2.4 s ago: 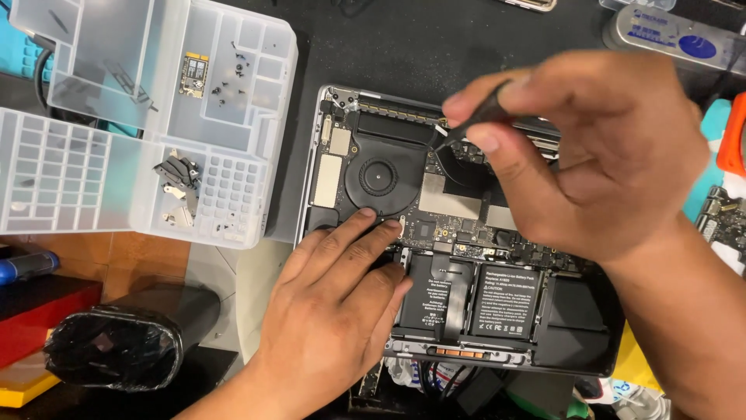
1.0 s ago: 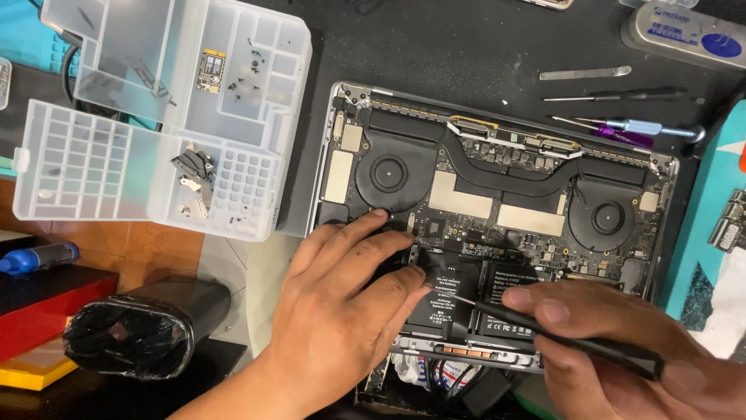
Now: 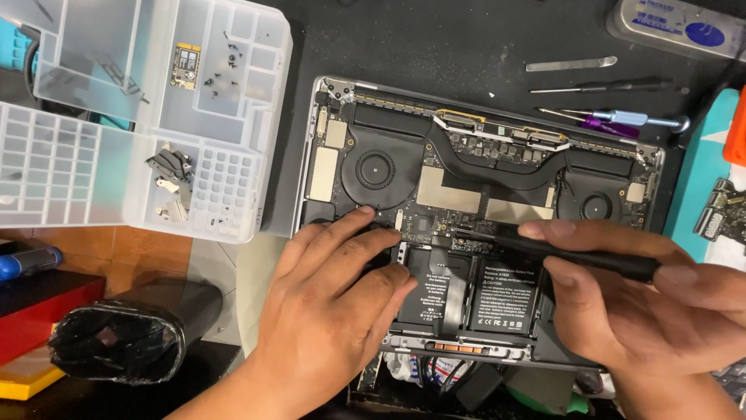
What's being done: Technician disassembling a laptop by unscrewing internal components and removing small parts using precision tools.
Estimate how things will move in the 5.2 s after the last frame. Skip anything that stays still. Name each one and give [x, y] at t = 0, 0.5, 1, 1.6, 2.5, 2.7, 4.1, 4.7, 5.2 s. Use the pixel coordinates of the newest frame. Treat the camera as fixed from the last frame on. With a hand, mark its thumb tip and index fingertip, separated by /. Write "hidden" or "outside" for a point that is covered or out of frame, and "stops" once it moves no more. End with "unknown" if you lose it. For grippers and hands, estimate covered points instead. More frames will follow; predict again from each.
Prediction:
black precision screwdriver: [548, 250] [543, 246] [521, 253] [518, 248] [551, 244] [566, 250] outside outside outside
left hand: [417, 279]/[396, 277] [418, 278]/[398, 277] [417, 277]/[397, 275] [419, 277]/[398, 275] [419, 277]/[402, 273] [422, 276]/[402, 273] [541, 245]/[550, 245] [523, 223]/[531, 226] [522, 219]/[532, 225]
right hand: [569, 270]/[557, 249] [547, 262]/[646, 251] [500, 289]/[562, 272] [503, 287]/[547, 267] [576, 269]/[564, 220] [577, 280]/[685, 270] outside outside [716, 201]/outside

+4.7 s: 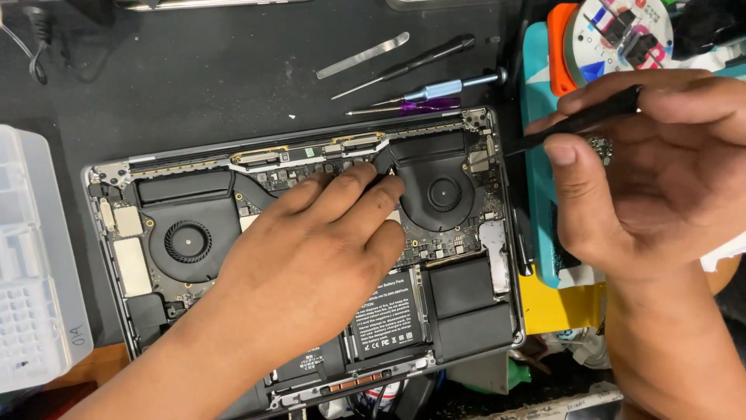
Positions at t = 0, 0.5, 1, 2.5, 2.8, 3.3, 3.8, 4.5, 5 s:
black precision screwdriver: [565, 126] [560, 141] [564, 138] [556, 141] [549, 149] [528, 146] [588, 328] [572, 340] [571, 349]
left hand: [363, 241]/[377, 239] [360, 237]/[376, 238] [357, 238]/[374, 235] [378, 244]/[372, 237] [385, 244]/[371, 236] [394, 252]/[373, 240] [436, 287]/[411, 290] [449, 299]/[417, 302] [462, 310]/[417, 307]
right hand: [566, 138]/[651, 109] [527, 160]/[638, 123] [541, 143]/[635, 118] [540, 155]/[637, 130] [524, 172]/[611, 144] [536, 168]/[597, 132] [620, 307]/[547, 290] [589, 319]/[532, 294] [588, 333]/[518, 306]

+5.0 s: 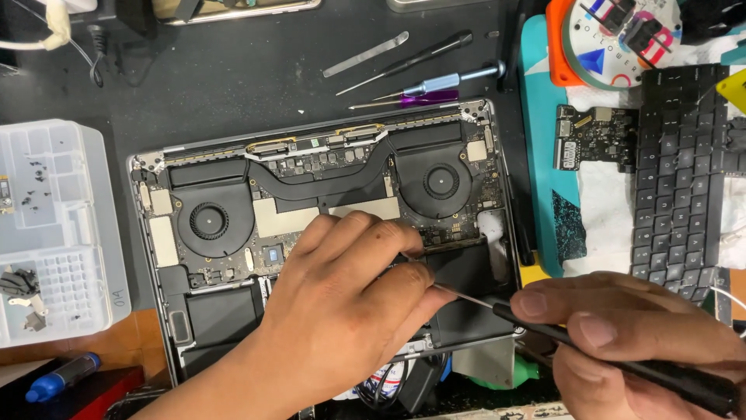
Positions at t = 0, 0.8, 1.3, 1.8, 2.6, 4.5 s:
black precision screwdriver: [577, 341] [582, 344] [627, 173] [605, 158] [579, 141] [337, 209]
left hand: [455, 290]/[409, 283] [465, 315]/[421, 286] [446, 326]/[420, 246] [441, 320]/[417, 241] [436, 321]/[416, 241] outside
right hand: [594, 325]/[524, 297] [609, 348]/[553, 300] [640, 182]/outside [607, 170]/[719, 157] [565, 166]/[672, 125] [357, 190]/[352, 163]

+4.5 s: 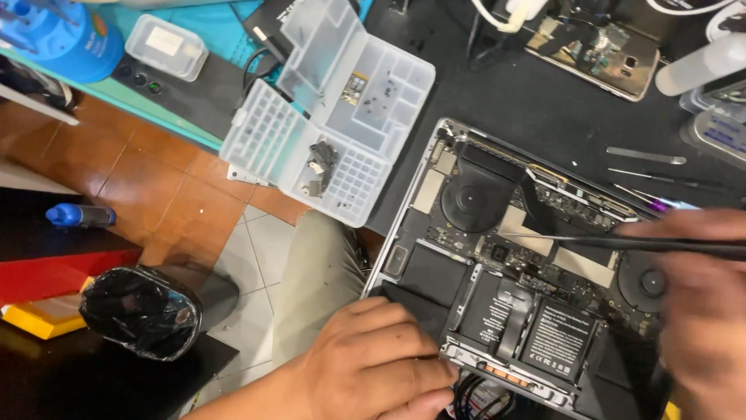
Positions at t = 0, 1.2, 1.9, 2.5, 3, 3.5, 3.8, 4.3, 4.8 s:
black precision screwdriver: [624, 243] [504, 249] [662, 414] outside outside outside outside outside outside
left hand: [450, 397]/[451, 369] [389, 257]/[377, 234] [543, 354]/[549, 330] [576, 379]/[579, 349] [578, 375]/[577, 347] [575, 371]/[584, 347] [576, 366]/[582, 351] [567, 364]/[586, 357] [576, 368]/[574, 358]
right hand: [676, 241]/[677, 220] [520, 257]/[624, 236] outside/[680, 392] outside/[641, 400] outside/[630, 400] outside/[627, 402] outside/[632, 405] outside outside/[608, 408]

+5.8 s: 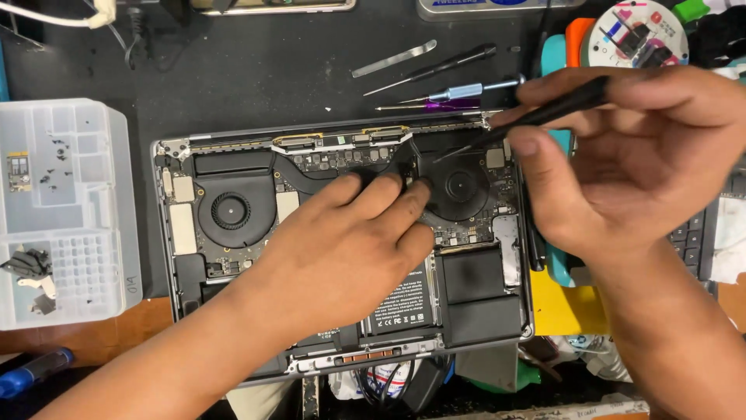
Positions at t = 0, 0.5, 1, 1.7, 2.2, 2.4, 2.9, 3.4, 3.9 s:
black precision screwdriver: [525, 120] [479, 120] [464, 123] [517, 104] [551, 111] [572, 106] [562, 105] [554, 110] [541, 111]
left hand: [396, 235]/[398, 239] [389, 231]/[389, 235] [384, 233]/[388, 234] [395, 205]/[395, 201] [403, 184]/[406, 188] [399, 175]/[406, 171] [418, 138]/[409, 150] [417, 142]/[414, 152] [389, 150]/[411, 152]
right hand: [531, 133]/[629, 102] [481, 141]/[556, 94] [472, 143]/[520, 95] [516, 111]/[608, 78] [549, 112]/[636, 70] [563, 114]/[572, 91] [561, 109]/[595, 75] [547, 115]/[550, 105] [537, 121]/[615, 75]

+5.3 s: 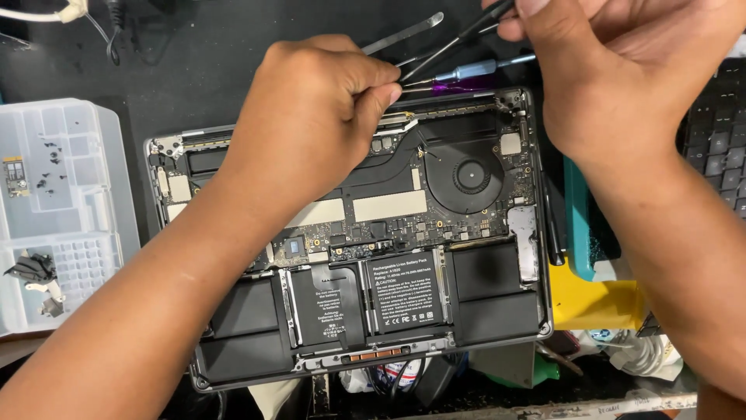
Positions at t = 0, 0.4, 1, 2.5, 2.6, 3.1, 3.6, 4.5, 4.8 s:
black precision screwdriver: [492, 15] [559, 88] [653, 190] [601, 204] [578, 203] [509, 218] [476, 216] [488, 223] [487, 222]
left hand: [391, 86]/[401, 80] [340, 56]/[342, 63] [320, 46]/[334, 30] [381, 137]/[390, 156] [385, 135]/[394, 153] [389, 133]/[406, 141] [389, 135]/[399, 151] [393, 146]/[401, 159] [435, 141]/[402, 154]

